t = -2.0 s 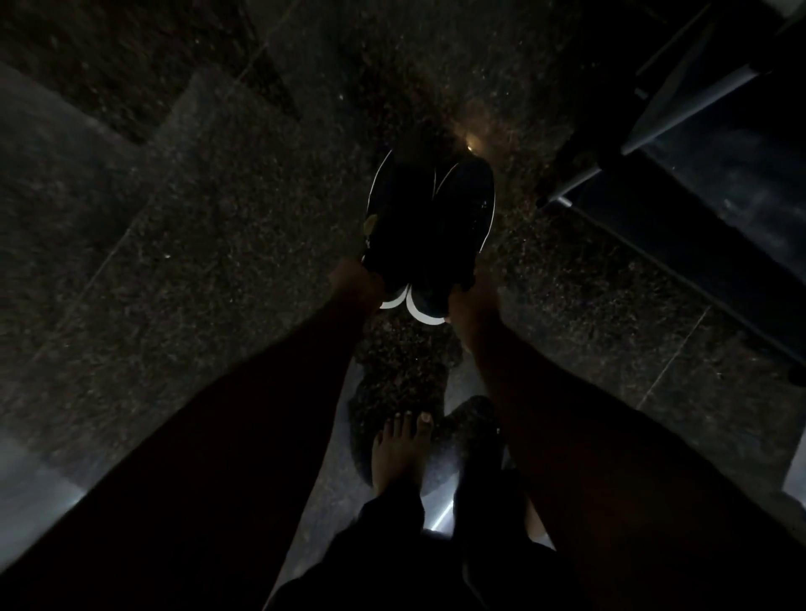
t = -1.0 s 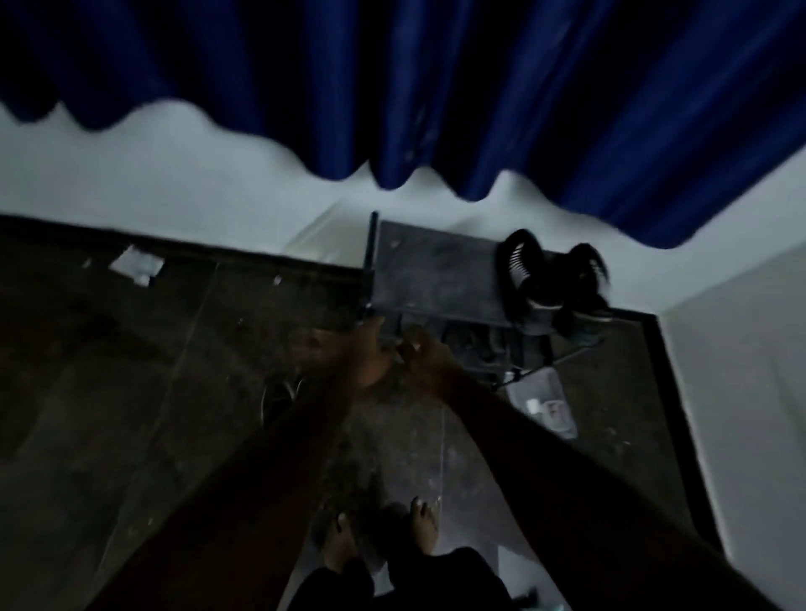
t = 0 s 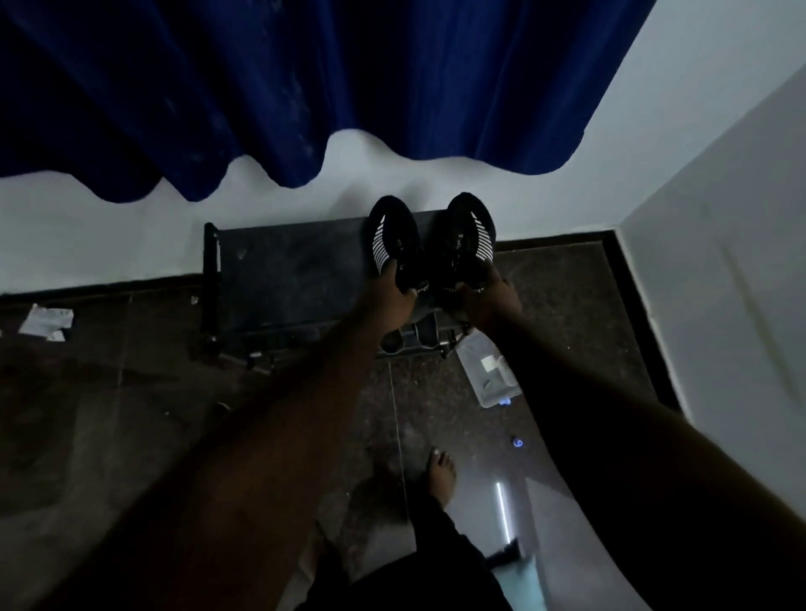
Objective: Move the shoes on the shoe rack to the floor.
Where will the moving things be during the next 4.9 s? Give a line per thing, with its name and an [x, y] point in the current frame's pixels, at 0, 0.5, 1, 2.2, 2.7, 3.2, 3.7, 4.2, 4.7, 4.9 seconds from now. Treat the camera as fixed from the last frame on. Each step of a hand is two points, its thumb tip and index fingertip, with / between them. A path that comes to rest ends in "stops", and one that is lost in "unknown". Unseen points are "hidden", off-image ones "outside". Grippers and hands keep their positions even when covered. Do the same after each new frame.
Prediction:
black sneaker with white sole: [219, 422] [219, 422] [219, 422] [219, 422] [219, 422] [219, 422] [219, 422] [223, 439] stops
black sports shoe with white stripes: [395, 246] [397, 248] [398, 251] hidden [113, 529] [144, 501] [152, 498] stops
black sports shoe with white stripes: [467, 246] [471, 241] [450, 251] [77, 430] [147, 479] [178, 465] [182, 467] stops
right hand: [458, 287]/[476, 262] [461, 296]/[466, 288] [468, 296]/[465, 295] [89, 486]/[94, 469] [155, 511]/[159, 500] [179, 502]/[183, 490] [190, 493]/[194, 487] [212, 433]/[223, 412] [258, 391]/[263, 388] [277, 387]/[289, 387]

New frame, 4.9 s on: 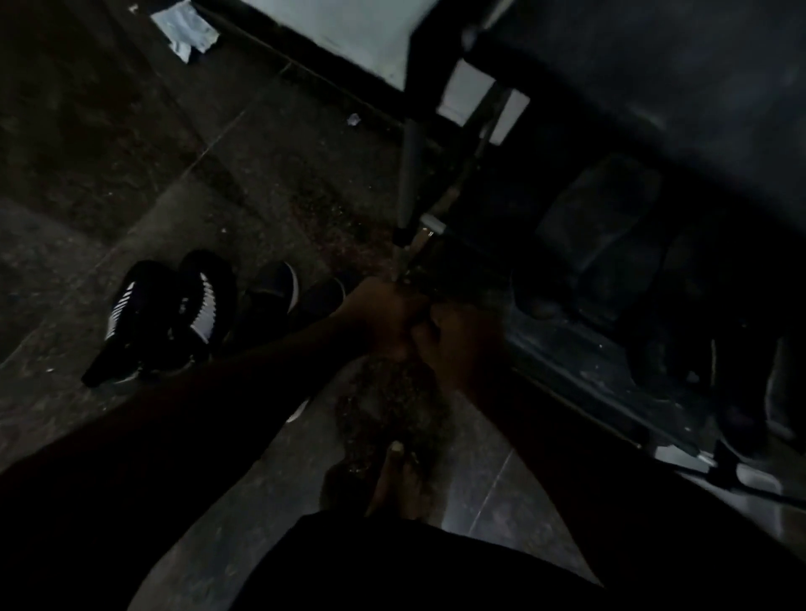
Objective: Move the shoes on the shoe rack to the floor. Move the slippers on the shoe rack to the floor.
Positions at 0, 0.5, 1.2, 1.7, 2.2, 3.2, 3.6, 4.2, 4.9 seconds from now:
light grey insole-like slipper: [586, 233] [586, 233] [586, 233] [586, 233] [586, 233] [549, 447] [431, 522] [406, 423] [406, 506]
left hand: [415, 340]/[406, 325] [482, 404]/[476, 381] outside/[653, 589] [726, 464]/[694, 442] [628, 384]/[611, 404] [479, 470]/[483, 442] [392, 510]/[397, 479] [379, 420]/[374, 409] [489, 415]/[478, 433]
right hand: [417, 316]/[429, 329] [484, 397]/[500, 384] [587, 605]/[679, 584] [754, 502]/[760, 479] [699, 470]/[700, 438] [545, 486]/[527, 480] [427, 518]/[419, 535] [409, 442]/[416, 434] [557, 426]/[544, 433]

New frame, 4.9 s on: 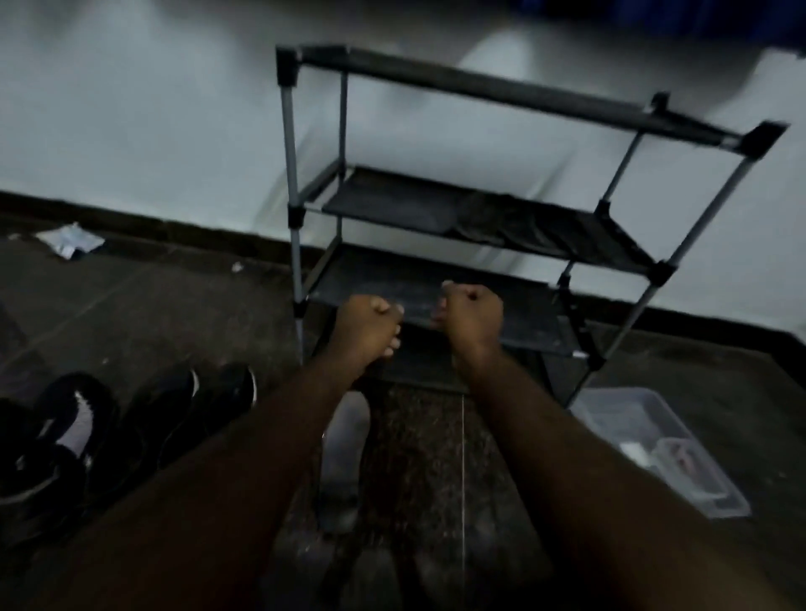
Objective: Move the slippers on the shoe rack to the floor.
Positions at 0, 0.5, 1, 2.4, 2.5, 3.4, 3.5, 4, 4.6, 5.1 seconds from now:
dark grey insole-like slipper: [479, 217] [482, 211] [481, 225] [417, 463] stops
black insole-like slipper: [526, 227] [526, 227] [526, 227] [526, 227] [526, 227] [521, 219] [521, 222] [524, 265] [469, 436] [453, 450]
left hand: [398, 308]/[396, 326] [464, 217]/[455, 227] [451, 265]/[447, 261] [385, 445]/[381, 446] [408, 422]/[403, 432] [521, 239]/[511, 240] [520, 241]/[513, 239] [518, 302]/[525, 304] [457, 472]/[450, 464] [439, 490]/[435, 499]
right hand: [443, 285]/[440, 298] [490, 224]/[481, 234] [486, 250]/[476, 259] [431, 458]/[426, 469] [443, 434]/[439, 446] [558, 244]/[553, 245] [555, 251]/[550, 250] [559, 316]/[552, 307] [487, 491]/[490, 481] [476, 493]/[473, 497]

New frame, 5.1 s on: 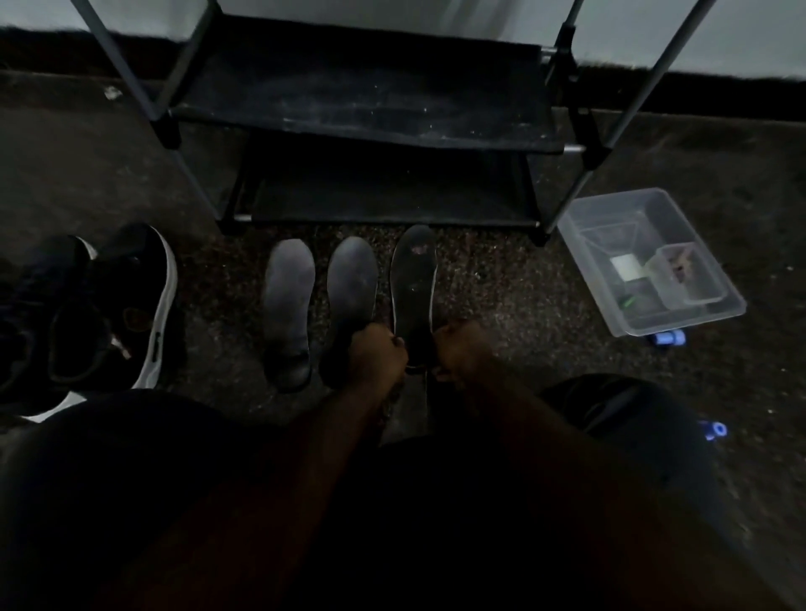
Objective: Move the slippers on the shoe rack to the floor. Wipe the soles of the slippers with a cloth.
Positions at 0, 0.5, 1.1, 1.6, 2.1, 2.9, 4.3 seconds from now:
black insole-like slipper: outside outside outside outside [576, 177] [496, 292] [500, 287]
left hand: [398, 337]/[395, 346] [496, 60]/[491, 100] outside outside [548, 229]/[572, 239] [472, 347]/[474, 335] [599, 304]/[590, 294]
right hand: [438, 335]/[437, 339] outside/[610, 2] outside [629, 11]/outside [610, 236]/[626, 217] [517, 348]/[509, 339] [624, 281]/[596, 307]

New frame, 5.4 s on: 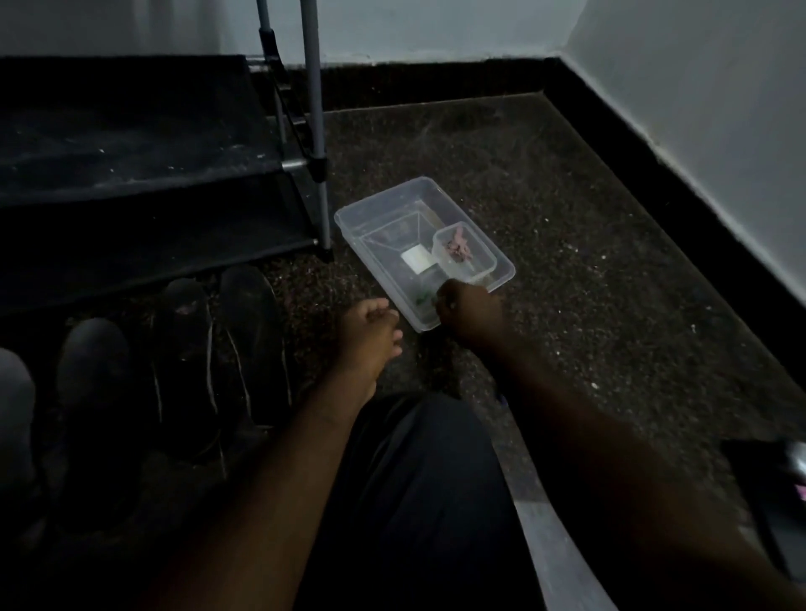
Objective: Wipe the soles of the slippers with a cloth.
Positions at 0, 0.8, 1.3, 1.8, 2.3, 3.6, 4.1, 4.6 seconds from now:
light grey insole-like slipper: [13, 422] [13, 422] [13, 422] [13, 422] [13, 422] [13, 422] outside outside
small pink cloth: [458, 246] [458, 246] [486, 284] [494, 275] [325, 304] [167, 412] [117, 424] [96, 421]
clear plastic tub: [423, 249] [450, 295] [440, 295] stops
left hand: [390, 311]/[388, 302] [418, 352]/[412, 338] [442, 349]/[431, 323] [433, 343]/[426, 324] [285, 345]/[286, 335] [92, 476]/[115, 471] unknown
right hand: [440, 304]/[441, 302] [473, 350]/[473, 352] [480, 282]/[480, 277] [487, 265]/[486, 286] [345, 286]/[335, 289] [178, 401]/[176, 380] [133, 415]/[128, 398] [114, 410]/[101, 389]

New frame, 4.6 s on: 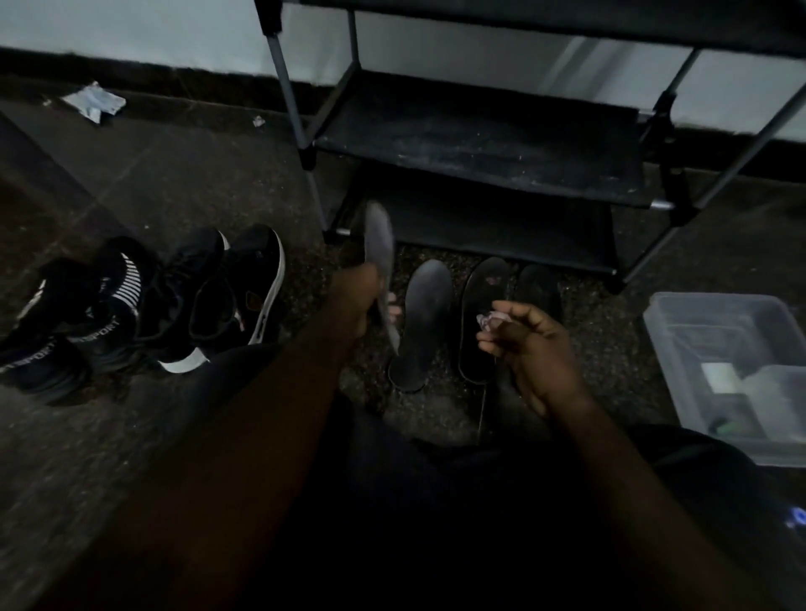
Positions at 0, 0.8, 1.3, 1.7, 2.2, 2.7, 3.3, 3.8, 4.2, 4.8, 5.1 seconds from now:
light grey insole-like slipper: [382, 271] [444, 281] [427, 275] [426, 290] [426, 266] [439, 269] [427, 260] [430, 260] [428, 258] [420, 256] [416, 261]
small pink cloth: [491, 321] [427, 365] [435, 370] [435, 372] [425, 397] [445, 377] [420, 401] [447, 375] [477, 349] [415, 390] [411, 397]
left hand: [378, 275]/[388, 291] [388, 273]/[471, 292] [382, 268]/[456, 275] [403, 281]/[459, 290] [392, 274]/[458, 288] [401, 274]/[461, 284] [378, 265]/[450, 277] [381, 263]/[456, 275] [376, 265]/[450, 266] [371, 266]/[443, 272] [365, 267]/[439, 270]
right hand: [493, 320]/[492, 304] [429, 368]/[420, 362] [431, 368]/[425, 367] [430, 370]/[427, 372] [416, 399]/[409, 391] [441, 378]/[436, 371] [417, 404]/[406, 399] [442, 371]/[438, 371] [469, 348]/[468, 342] [408, 394]/[406, 387] [404, 401]/[399, 393]

